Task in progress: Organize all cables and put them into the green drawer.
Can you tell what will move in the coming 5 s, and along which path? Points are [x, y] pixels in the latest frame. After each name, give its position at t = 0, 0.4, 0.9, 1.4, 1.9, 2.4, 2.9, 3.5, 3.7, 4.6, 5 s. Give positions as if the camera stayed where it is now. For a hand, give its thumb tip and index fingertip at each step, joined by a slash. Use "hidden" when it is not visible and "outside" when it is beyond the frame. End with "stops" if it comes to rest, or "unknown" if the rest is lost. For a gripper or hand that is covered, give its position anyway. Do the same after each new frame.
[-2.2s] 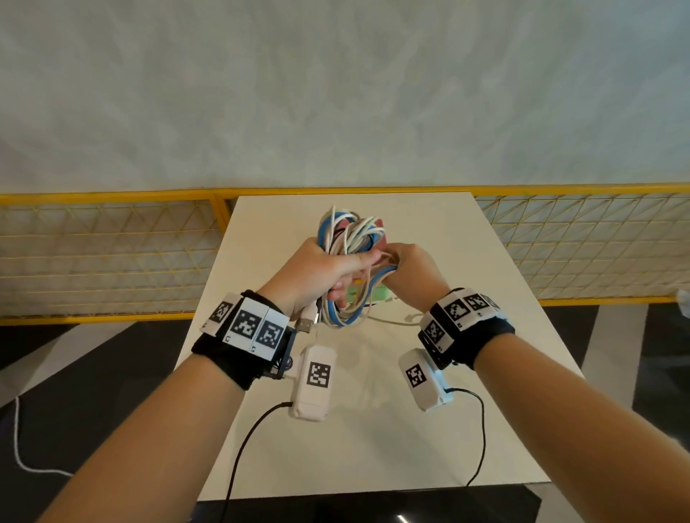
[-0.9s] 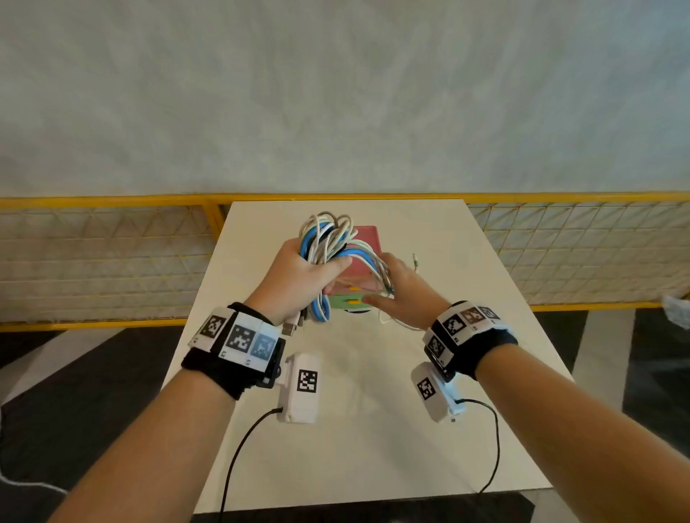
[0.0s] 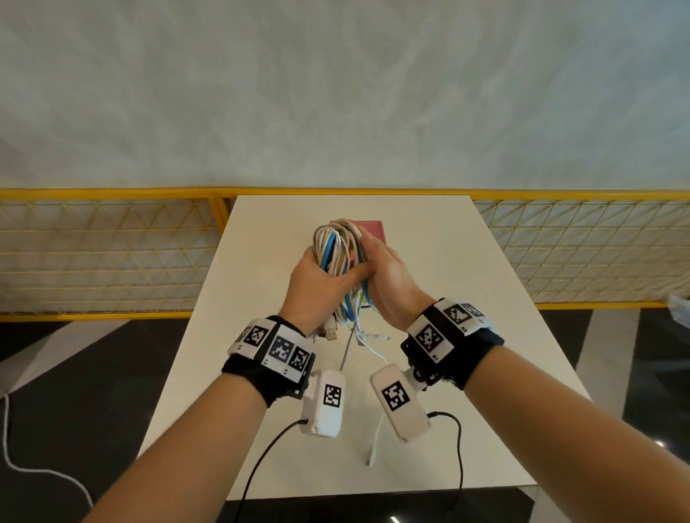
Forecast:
bundle of white and blue cables: [342, 264] [331, 249] [329, 251] [351, 277] [359, 280] [351, 287] [359, 284] [346, 269] [339, 264] [305, 273] [312, 262]
left hand: [373, 262]/[349, 248] [346, 249]/[347, 251] [365, 244]/[351, 260] [380, 281]/[369, 285] [389, 306]/[387, 271] [374, 293]/[368, 285] [377, 292]/[370, 263] [367, 267]/[362, 258] [362, 261]/[359, 256] [333, 276]/[327, 265] [324, 272]/[318, 266]
right hand: [353, 234]/[337, 228] [346, 299]/[357, 208] [347, 314]/[351, 311] [382, 292]/[377, 290] [361, 295]/[353, 288] [406, 269]/[400, 276] [381, 271]/[359, 271] [369, 319]/[347, 287] [369, 294]/[352, 292] [329, 303]/[319, 265] [389, 278]/[374, 250]

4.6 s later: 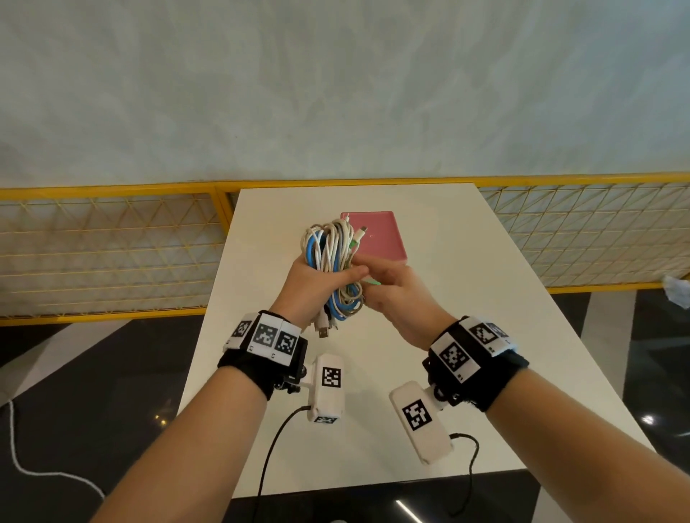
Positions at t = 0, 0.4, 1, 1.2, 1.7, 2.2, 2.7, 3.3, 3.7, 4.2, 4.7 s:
bundle of white and blue cables: [333, 266] [335, 255] [371, 257] [371, 257] [372, 256] [377, 290] [385, 289] [381, 287] stops
green drawer with yellow handle: [394, 285] [394, 285] [385, 282] [379, 289] [375, 301] [382, 317] [377, 321] stops
left hand: [363, 268]/[354, 258] [347, 265]/[341, 259] [366, 271]/[366, 253] [367, 273]/[365, 255] [366, 273]/[364, 253] [368, 297]/[368, 280] [380, 314]/[369, 305] [374, 302]/[366, 297] [373, 300]/[364, 301] [376, 294]/[362, 299] [396, 331]/[381, 329]
right hand: [361, 296]/[346, 259] [413, 269]/[396, 241] [377, 287]/[387, 282] [378, 298]/[390, 291] [400, 290]/[405, 275] [407, 309]/[405, 255] [396, 314]/[385, 280] stops

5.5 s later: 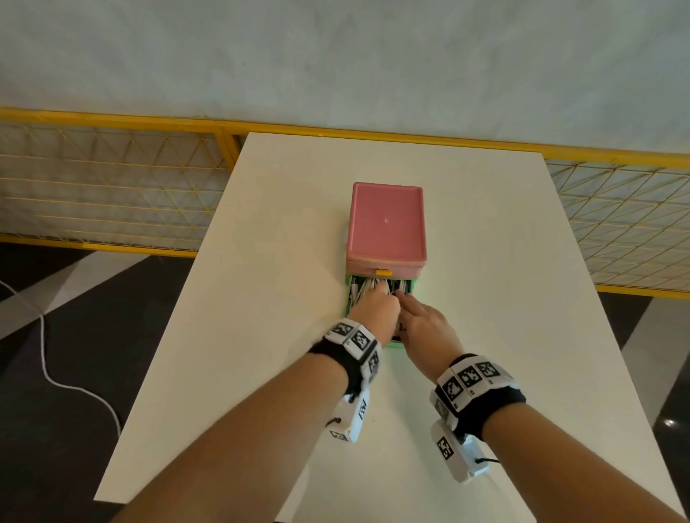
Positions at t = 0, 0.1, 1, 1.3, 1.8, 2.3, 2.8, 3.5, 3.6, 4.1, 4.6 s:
bundle of white and blue cables: [372, 289] [387, 299] [389, 294] [374, 304] [372, 298] [371, 300] [370, 300] [386, 286] stops
green drawer with yellow handle: [381, 317] [381, 317] [381, 317] [381, 317] [375, 312] [374, 312] [375, 315] [371, 305] [370, 305] [374, 294] [382, 293]
left hand: [396, 314]/[391, 312] [387, 326]/[376, 326] [381, 322]/[376, 315] [359, 249]/[373, 229] [347, 262]/[381, 234] [351, 263]/[378, 237] [349, 264]/[380, 237] [353, 265]/[381, 237] stops
right hand: [404, 337]/[391, 305] [409, 344]/[398, 310] [384, 343]/[383, 297] [401, 364]/[393, 330] [399, 334]/[389, 311] [376, 325]/[386, 315] [391, 325]/[392, 325] [385, 308]/[366, 287] [390, 328]/[375, 314] [388, 305]/[384, 294] [401, 320]/[401, 290]

